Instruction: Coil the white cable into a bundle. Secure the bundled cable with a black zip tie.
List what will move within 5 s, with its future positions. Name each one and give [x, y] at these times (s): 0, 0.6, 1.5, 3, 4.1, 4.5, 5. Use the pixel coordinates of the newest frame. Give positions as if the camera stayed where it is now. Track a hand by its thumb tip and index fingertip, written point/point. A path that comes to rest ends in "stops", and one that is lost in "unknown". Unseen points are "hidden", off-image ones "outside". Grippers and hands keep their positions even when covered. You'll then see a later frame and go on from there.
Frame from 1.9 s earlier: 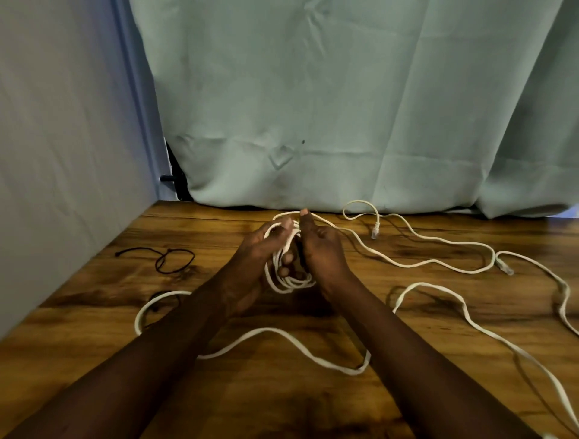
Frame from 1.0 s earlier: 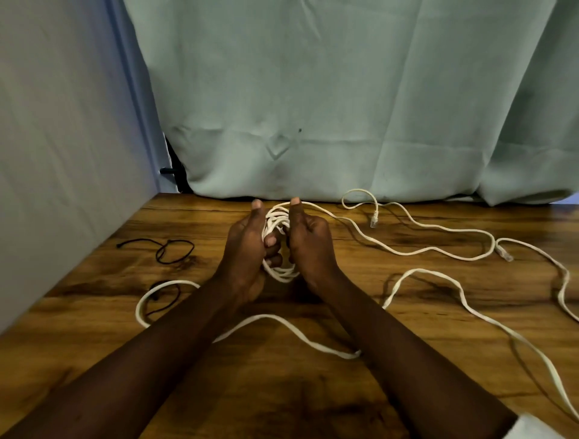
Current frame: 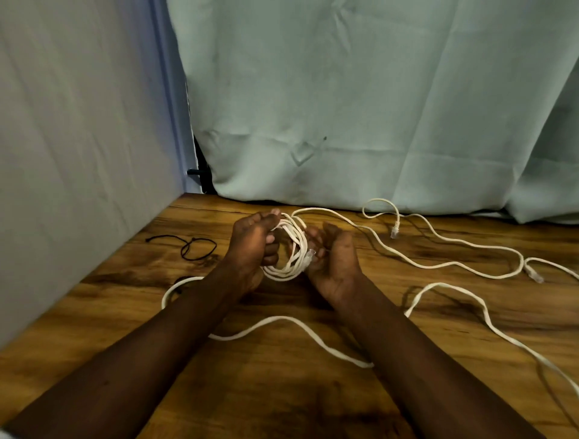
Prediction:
coiled white cable: [289, 248] [287, 260] [281, 261] [241, 267] [235, 272] stops
black zip tie: [199, 248] [199, 248] [199, 248] hidden [195, 252] [214, 228] [239, 196]
left hand: [279, 213]/[278, 218] [286, 225]/[287, 231] [280, 206]/[280, 238] [257, 216]/[266, 207] [176, 256]/[181, 249] [212, 255]/[207, 251] [213, 205]/[224, 202]
right hand: [317, 226]/[302, 229] [303, 215]/[279, 241] [288, 227]/[290, 249] [261, 215]/[251, 240] [252, 233]/[269, 260] [249, 231]/[264, 262] [255, 229]/[261, 264]

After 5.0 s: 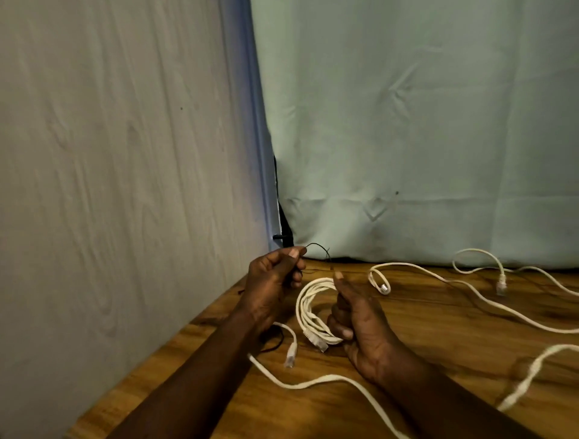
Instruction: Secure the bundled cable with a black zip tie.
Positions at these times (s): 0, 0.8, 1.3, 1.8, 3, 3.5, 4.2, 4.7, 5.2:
coiled white cable: [317, 313] [326, 314] [327, 313] [333, 309] [343, 325] [344, 325] [339, 319] stops
black zip tie: [318, 248] [335, 285] [346, 283] [325, 261] [337, 279] [334, 280] [328, 273] stops
left hand: [295, 255]/[304, 252] [311, 260]/[312, 253] [313, 265]/[316, 253] [319, 279]/[317, 280] [341, 301]/[339, 295] [338, 296]/[337, 293] [316, 267]/[324, 273] [317, 269]/[325, 280] [320, 277]/[325, 273]
right hand: [333, 276]/[340, 307] [354, 269]/[345, 302] [358, 271]/[347, 298] [348, 268]/[334, 291] [345, 283]/[338, 282] [338, 285]/[338, 285] [335, 277]/[337, 282] stops

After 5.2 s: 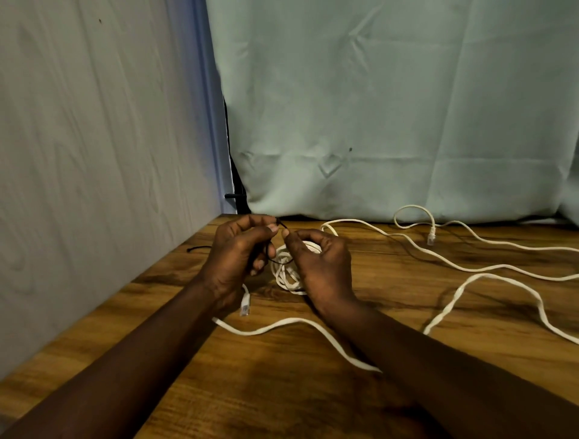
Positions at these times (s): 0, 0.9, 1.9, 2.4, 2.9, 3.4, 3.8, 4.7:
coiled white cable: [289, 269] [272, 279] [239, 298] [244, 298] [245, 293] [273, 274] [282, 291] [297, 277]
black zip tie: [283, 228] [257, 232] [229, 258] [240, 258] [246, 255] [268, 233] [267, 246] [292, 223]
left hand: [273, 229]/[278, 224] [228, 199]/[227, 199] [193, 206]/[192, 206] [210, 215]/[208, 212] [212, 219]/[212, 216] [234, 218]/[231, 219] [238, 219]/[235, 220] [271, 217]/[269, 189]
right hand: [288, 229]/[288, 234] [268, 238]/[267, 251] [241, 254]/[243, 263] [247, 258]/[246, 267] [251, 256]/[262, 270] [279, 233]/[287, 248] [271, 249]/[282, 257] [299, 234]/[301, 243]

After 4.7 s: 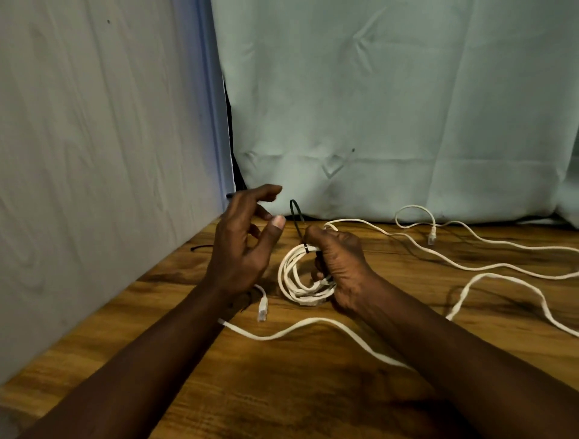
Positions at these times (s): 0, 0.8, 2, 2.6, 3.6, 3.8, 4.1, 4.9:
coiled white cable: [302, 275] [309, 278] [291, 280] [304, 283] stops
black zip tie: [298, 222] [300, 247] [286, 246] [306, 253] [299, 258] stops
left hand: [278, 216]/[276, 189] [310, 261]/[297, 237] [276, 239]/[275, 234] [297, 249]/[301, 240] [306, 269]/[302, 248] [304, 268]/[303, 249] [289, 246]/[299, 248] [296, 245]/[290, 235]
right hand: [304, 233]/[306, 241] [303, 240]/[300, 244] [284, 241]/[288, 246] [296, 246]/[304, 247] [298, 245]/[300, 250] [298, 246]/[299, 252] [298, 244]/[300, 245] [299, 246]/[292, 248]

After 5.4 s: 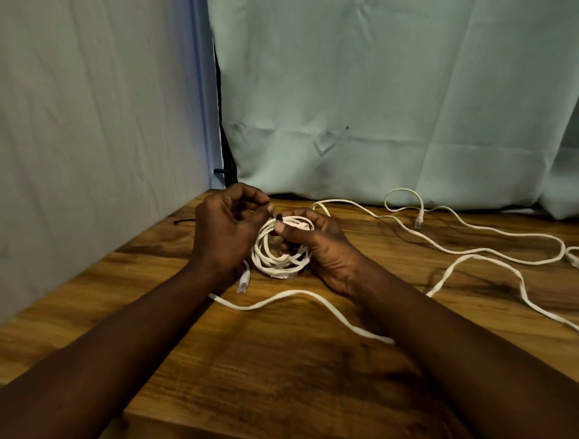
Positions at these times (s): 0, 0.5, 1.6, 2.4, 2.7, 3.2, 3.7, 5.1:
coiled white cable: [280, 248] [303, 244] [307, 256] [287, 250] [284, 250] [281, 251] [284, 251] [284, 241]
black zip tie: [278, 219] [306, 217] [296, 231] [282, 226] [279, 226] [279, 227] [285, 225] [282, 215]
left hand: [272, 208]/[269, 201] [288, 219]/[292, 205] [285, 232]/[287, 220] [275, 227]/[275, 218] [275, 225]/[276, 218] [273, 233]/[279, 223] [281, 228]/[280, 213] [281, 223]/[280, 220]
right hand: [275, 230]/[278, 219] [306, 234]/[295, 219] [297, 247]/[285, 237] [278, 236]/[287, 223] [275, 236]/[279, 219] [273, 236]/[278, 221] [278, 232]/[284, 220] [281, 223]/[287, 206]

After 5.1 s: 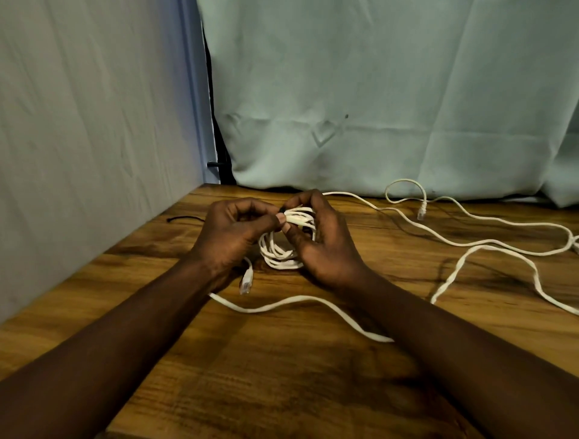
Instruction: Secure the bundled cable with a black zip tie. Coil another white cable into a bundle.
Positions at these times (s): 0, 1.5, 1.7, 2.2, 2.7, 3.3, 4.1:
coiled white cable: [285, 240] [282, 237] [274, 220] [278, 205] [290, 203] stops
black zip tie: [281, 211] [279, 208] [264, 189] hidden hidden hidden hidden
long twisted white cable: [479, 247] [479, 247] [479, 247] [479, 247] [479, 247] [504, 254] [430, 263]
left hand: [280, 219]/[279, 216] [277, 219]/[276, 215] [266, 199]/[262, 199] [258, 197]/[256, 205] [253, 224]/[248, 226] [240, 202]/[241, 203] [358, 144]/[368, 142]
right hand: [281, 220]/[286, 202] [277, 219]/[283, 204] [283, 207]/[293, 192] [307, 195]/[299, 208] [289, 213]/[286, 226] [280, 207]/[267, 222] [512, 141]/[519, 158]

